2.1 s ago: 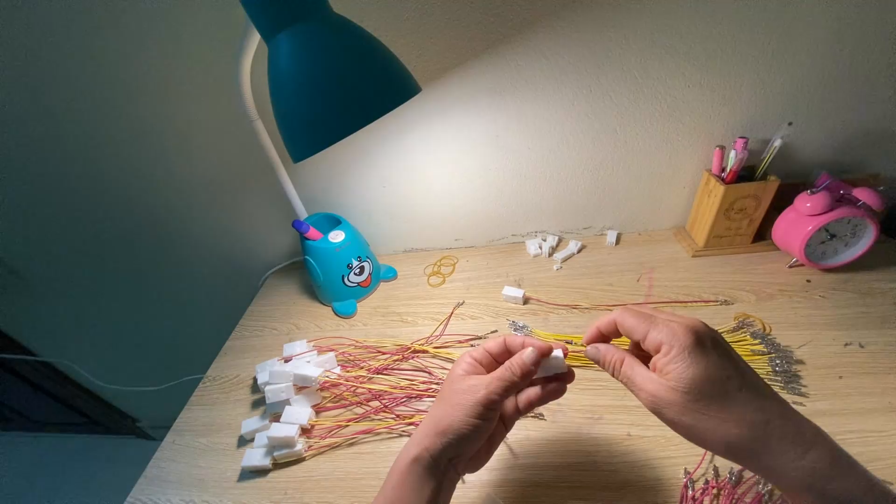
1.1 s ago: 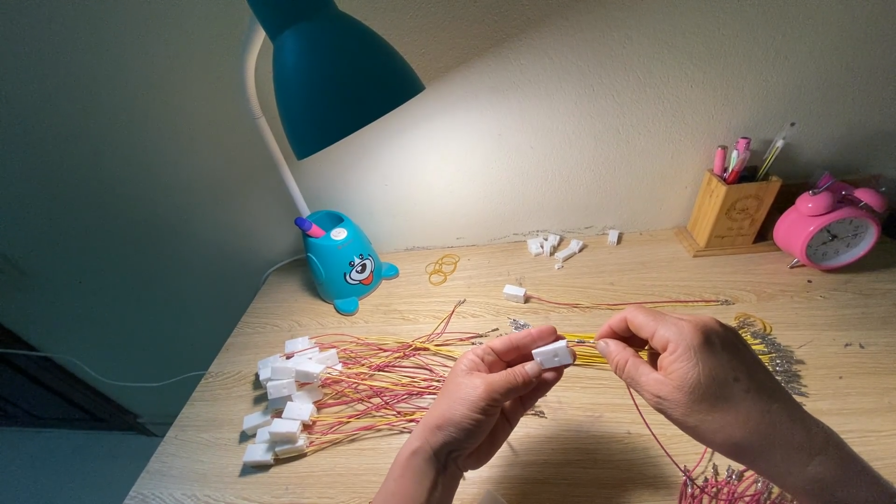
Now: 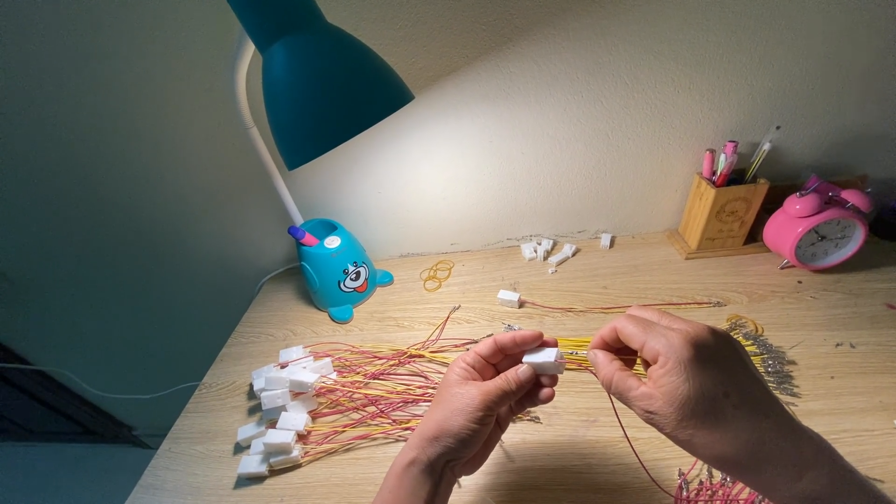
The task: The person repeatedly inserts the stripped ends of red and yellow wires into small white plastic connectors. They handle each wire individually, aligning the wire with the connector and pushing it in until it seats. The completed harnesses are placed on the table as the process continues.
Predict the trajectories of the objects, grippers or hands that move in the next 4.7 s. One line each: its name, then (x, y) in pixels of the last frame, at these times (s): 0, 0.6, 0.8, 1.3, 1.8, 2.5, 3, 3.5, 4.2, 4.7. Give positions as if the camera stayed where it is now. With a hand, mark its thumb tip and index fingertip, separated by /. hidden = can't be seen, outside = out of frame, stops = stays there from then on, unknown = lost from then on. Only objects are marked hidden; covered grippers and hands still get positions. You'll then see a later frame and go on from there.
yellow wire: (584, 354) (580, 361) (580, 362) (581, 366) (579, 365) (580, 364) (582, 367) (578, 358) (612, 363) (585, 364)
left hand: (534, 368)/(539, 341) (537, 371)/(545, 344) (538, 372)/(546, 344) (545, 375)/(553, 349) (547, 376)/(554, 347) (542, 375)/(552, 344) (545, 381)/(555, 349) (539, 373)/(547, 342) (551, 369)/(560, 347) (554, 370)/(558, 344)
right hand: (600, 358)/(612, 369) (603, 357)/(601, 367) (597, 359)/(600, 368) (589, 363)/(600, 373) (585, 362)/(596, 371) (588, 356)/(596, 367) (596, 363)/(599, 373) (582, 362)/(573, 378) (590, 364)/(604, 390) (590, 366)/(599, 388)

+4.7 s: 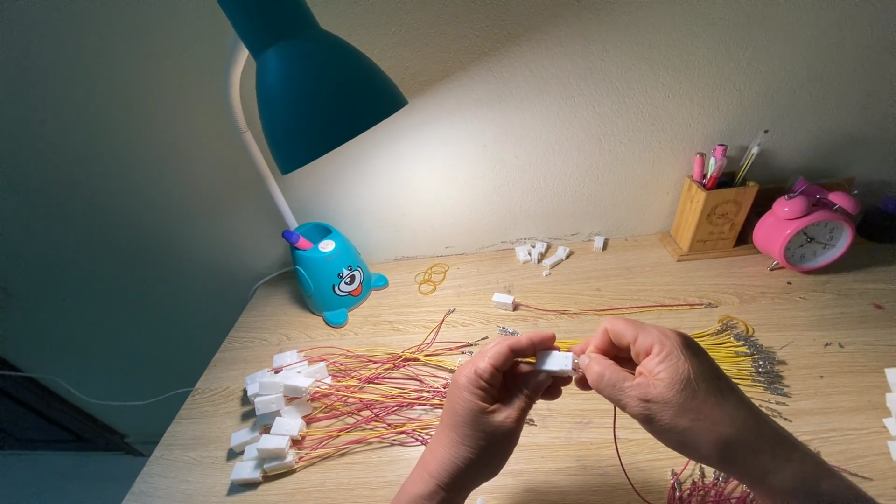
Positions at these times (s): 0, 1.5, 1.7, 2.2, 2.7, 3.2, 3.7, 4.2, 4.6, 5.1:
white connector with red wire: (554, 361) (549, 363) (548, 363) (551, 362) (456, 327) (302, 356) (281, 373) (300, 363) (316, 356) (316, 356)
yellow wire: (580, 364) (576, 364) (575, 364) (575, 363) (564, 346) (440, 370) (401, 378) hidden hidden hidden
left hand: (548, 370)/(552, 344) (536, 362)/(547, 349) (535, 361)/(546, 348) (539, 363)/(548, 350) (443, 334)/(452, 314) (282, 364)/(305, 349) (266, 382)/(282, 364) (333, 342)/(337, 300) outside/(529, 491) outside/(541, 476)
right hand: (584, 366)/(594, 388) (579, 365)/(583, 383) (577, 367)/(583, 384) (572, 364)/(578, 386) (607, 352)/(612, 382) (533, 391)/(532, 399) (491, 384)/(491, 391) outside outside outside

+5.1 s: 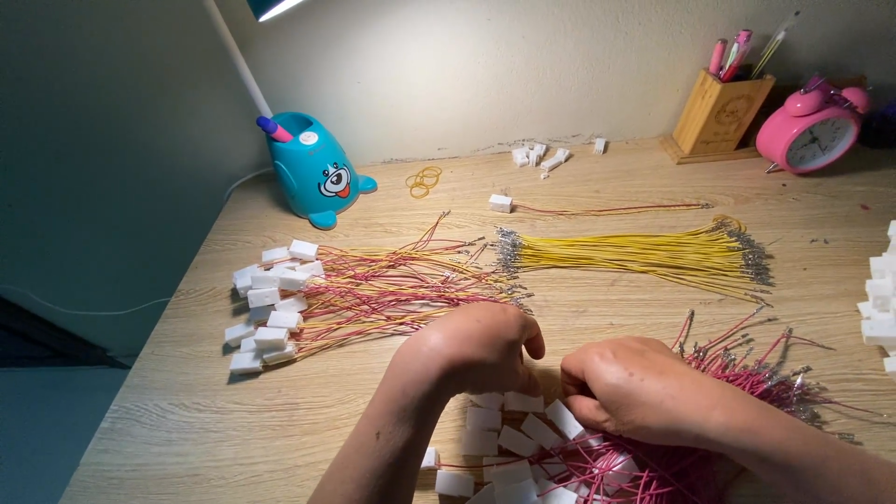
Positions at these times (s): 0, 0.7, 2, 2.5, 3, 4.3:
white connector with red wire: (524, 402) (584, 297) (484, 250) (436, 360) (453, 368) (423, 470)
left hand: (533, 392)/(535, 357) (599, 317)/(595, 327) (524, 271)/(523, 258) (472, 368)/(464, 376) (485, 373)/(488, 378) (427, 490)/(414, 409)
right hand: (585, 405)/(588, 409) (597, 349)/(582, 349) (632, 359)/(646, 385) (633, 348)/(639, 368) (659, 331)/(645, 338) (666, 366)/(654, 374)

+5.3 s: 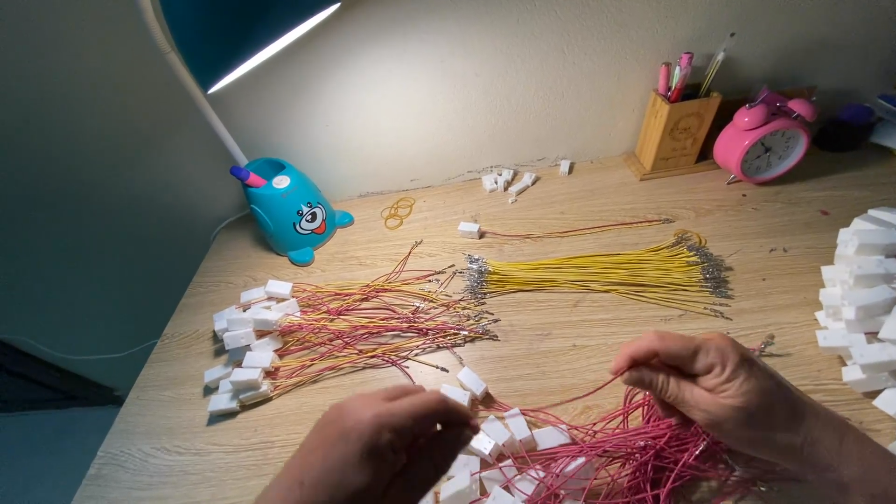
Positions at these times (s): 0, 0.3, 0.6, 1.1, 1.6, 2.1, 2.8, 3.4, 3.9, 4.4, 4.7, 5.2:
white connector with red wire: (455, 398) (390, 344) (475, 301) (490, 310) (500, 314) (501, 308) (524, 314) (536, 319) (523, 308) (487, 294) stops
yellow wire: hidden hidden hidden hidden hidden (503, 271) (537, 228) (536, 254) (536, 278) (551, 274) (548, 282) (524, 287)
left hand: (467, 438)/(471, 431) (444, 361)/(437, 354) (481, 305)/(490, 284) (502, 323)/(497, 280) (497, 317)/(499, 293) (500, 311)/(500, 292) (527, 319)/(528, 299) (529, 328)/(540, 304) (519, 310)/(520, 288) (483, 298)/(485, 278) stops
right hand: (628, 384)/(611, 383) (668, 343)/(647, 329) (683, 307)/(677, 307) (504, 307)/(516, 322) (535, 266)/(535, 278) (508, 272)/(512, 278) (549, 232)/(551, 226) (469, 422)/(460, 421) (542, 284)/(549, 296) (535, 277)/(544, 286) (533, 287)/(541, 291) (539, 286)/(542, 293)

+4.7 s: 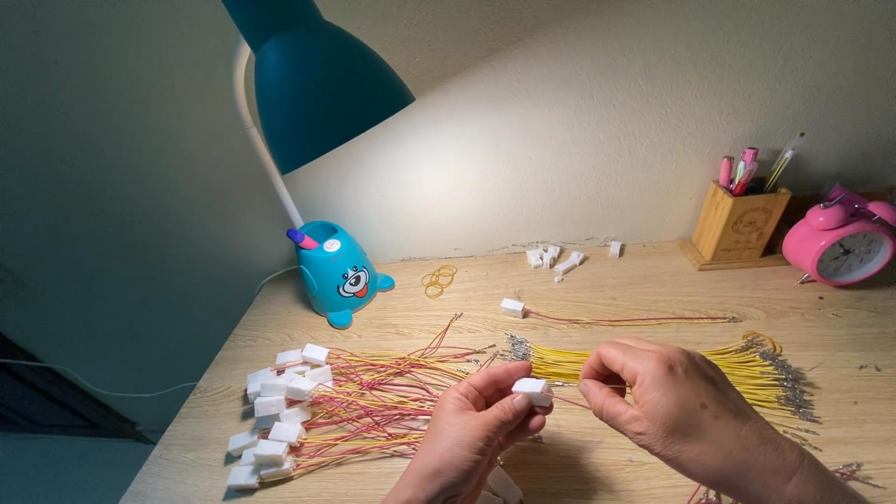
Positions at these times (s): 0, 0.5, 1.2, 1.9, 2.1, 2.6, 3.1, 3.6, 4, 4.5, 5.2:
white connector with red wire: (532, 392) (534, 392) (544, 399) (545, 398) (546, 399) (543, 395) (547, 397) (551, 405) (548, 405) (543, 396) (545, 396)
yellow wire: (602, 385) (574, 387) (568, 394) (570, 395) (571, 395) (578, 389) (576, 394) (573, 402) (569, 402) (597, 396) (570, 392)
left hand: (530, 396)/(531, 369) (534, 397)/(532, 371) (538, 404)/(541, 377) (543, 405)/(543, 377) (545, 406)/(544, 380) (540, 401)/(541, 377) (544, 404)/(544, 379) (550, 414)/(549, 388) (548, 413)/(549, 391) (542, 402)/(542, 378) (544, 403)/(545, 381)
right hand: (585, 389)/(594, 394) (591, 389)/(595, 397) (571, 388)/(597, 402) (578, 388)/(594, 405) (576, 391)/(594, 403) (590, 389)/(602, 400) (592, 392)/(602, 403) (582, 396)/(591, 412) (576, 397)/(584, 411) stops

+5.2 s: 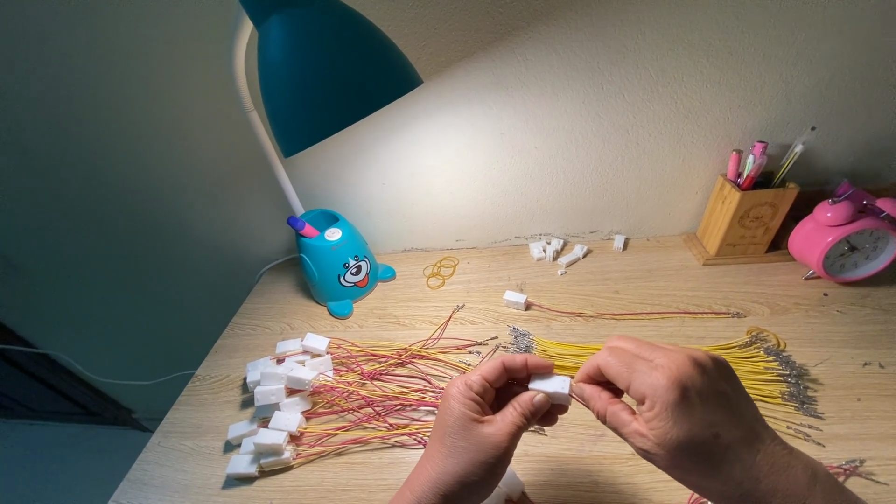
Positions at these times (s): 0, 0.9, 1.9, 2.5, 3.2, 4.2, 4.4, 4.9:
white connector with red wire: (550, 388) (554, 390) (553, 389) (535, 372) (273, 355) (316, 350) stops
yellow wire: (577, 384) (588, 391) (609, 393) (576, 383) (415, 366) hidden hidden hidden
left hand: (550, 395)/(550, 372) (552, 398)/(553, 369) (550, 394)/(551, 371) (533, 385)/(533, 356) (269, 364)/(282, 347) outside/(539, 466) outside/(523, 485) outside
right hand: (579, 393)/(591, 396) (606, 394)/(607, 406) (585, 399)/(590, 408) (589, 397)/(589, 417) (509, 379)/(534, 407) outside outside outside

